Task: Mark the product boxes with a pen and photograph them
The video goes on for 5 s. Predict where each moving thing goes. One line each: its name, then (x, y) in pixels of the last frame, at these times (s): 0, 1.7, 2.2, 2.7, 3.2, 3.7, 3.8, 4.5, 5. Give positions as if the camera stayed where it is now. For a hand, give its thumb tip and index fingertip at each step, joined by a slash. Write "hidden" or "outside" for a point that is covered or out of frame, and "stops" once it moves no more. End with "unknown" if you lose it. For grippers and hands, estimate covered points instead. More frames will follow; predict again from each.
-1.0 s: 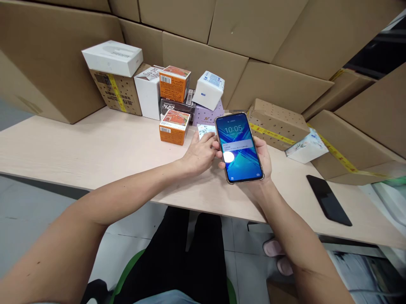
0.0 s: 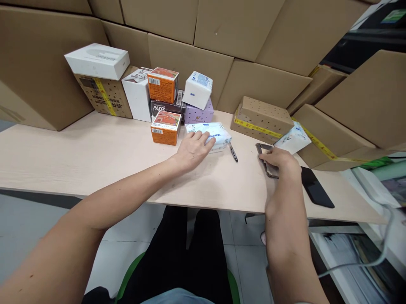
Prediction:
smartphone in clear case: (268, 160) (280, 175) stops
dotted cardboard box with yellow tape: (261, 120) (256, 124) (254, 124) (266, 139) (251, 159) (262, 151) (260, 151) (253, 146) (266, 147)
white and blue floral tissue pack: (209, 136) (194, 126) stops
left hand: (205, 143)/(213, 139) (214, 145)/(220, 124) (213, 145)/(219, 119) unknown
right hand: (259, 157)/(266, 158) (271, 127)/(266, 125) (292, 121)/(276, 122) (313, 121)/(285, 125) (273, 145)/(269, 137) unknown

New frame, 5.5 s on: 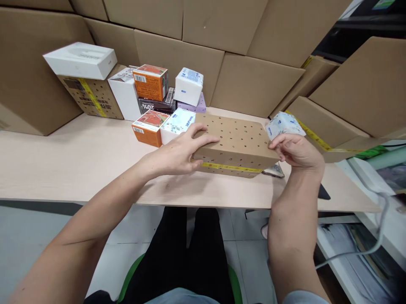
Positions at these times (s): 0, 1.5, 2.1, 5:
black pen: hidden (245, 109) (280, 114) hidden
left hand: (203, 161)/(219, 139) (212, 155)/(214, 143) (219, 154)/(220, 141) (216, 153)/(215, 142)
right hand: (284, 144)/(272, 148) (250, 117)/(256, 119) (255, 115)/(255, 117) unknown

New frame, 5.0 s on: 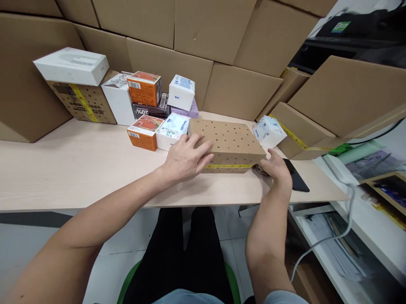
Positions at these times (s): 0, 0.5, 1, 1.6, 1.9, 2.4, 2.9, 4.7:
smartphone in clear case: hidden (292, 146) (227, 144) (227, 144) (228, 144) (306, 150) (257, 168) (275, 176)
dotted cardboard box with yellow tape: (226, 145) (227, 146) (204, 133) (203, 132) (203, 132) (227, 146) (227, 146) (225, 114)
left hand: (210, 155)/(209, 145) (210, 155)/(209, 145) (207, 155)/(206, 146) (208, 154)/(208, 146) (208, 154)/(206, 148) (210, 155)/(208, 145) (210, 155)/(209, 144) (198, 155)/(204, 143)

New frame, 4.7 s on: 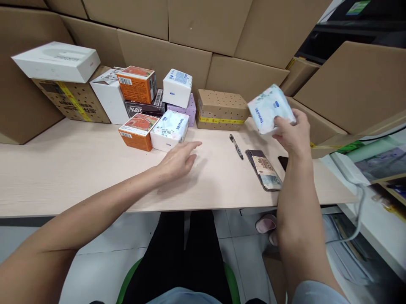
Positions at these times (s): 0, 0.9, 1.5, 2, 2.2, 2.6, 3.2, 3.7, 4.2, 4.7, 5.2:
white and blue floral tissue pack: hidden (212, 150) (215, 151) (215, 151) (215, 150) (217, 152) (220, 157) (217, 153) stops
black pen: (236, 146) hidden hidden hidden hidden hidden (236, 134) (250, 125) (245, 121) (241, 121) (257, 119)
left hand: (194, 155)/(201, 142) (194, 146)/(188, 149) (197, 156)/(194, 137) (200, 150)/(198, 143) (198, 154)/(198, 141) (199, 163)/(201, 138) (204, 163)/(213, 153) (209, 161)/(216, 152) (211, 163)/(212, 151) stops

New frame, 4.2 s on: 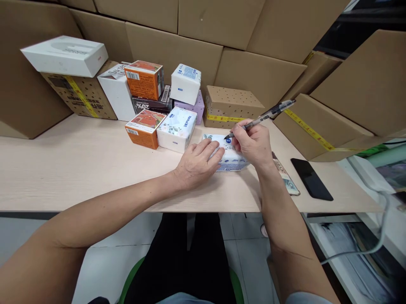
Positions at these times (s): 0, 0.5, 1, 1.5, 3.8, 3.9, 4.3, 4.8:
smartphone in clear case: (285, 177) (285, 177) (285, 177) (285, 177) (223, 155) (223, 155) (223, 155) (275, 155)
white and blue floral tissue pack: (226, 153) (227, 153) (228, 153) (224, 147) hidden hidden hidden (221, 147)
black pen: (260, 119) (255, 119) (275, 117) hidden hidden hidden hidden (243, 154)
left hand: (220, 163)/(222, 151) (220, 163)/(222, 150) (219, 162)/(221, 149) (212, 156)/(215, 143) unknown
right hand: (231, 123)/(235, 135) (228, 129)/(231, 138) (249, 115)/(246, 127) (243, 151)/(247, 155) (238, 141)/(208, 133) (238, 141)/(207, 133) (239, 140)/(208, 131) (270, 154)/(276, 146)

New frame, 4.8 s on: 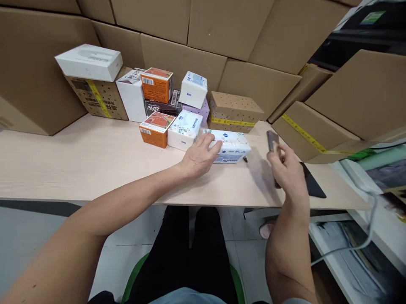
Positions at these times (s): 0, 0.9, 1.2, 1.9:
smartphone in clear case: (275, 155) (268, 168) stops
white and blue floral tissue pack: (226, 146) (226, 147) (258, 121) (276, 128)
left hand: (216, 154)/(221, 143) (211, 154)/(221, 142) (216, 157)/(229, 144) (215, 167)/(220, 168)
right hand: (270, 154)/(275, 147) (232, 159)/(233, 132) (265, 136)/(276, 121) (279, 130)/(287, 125)

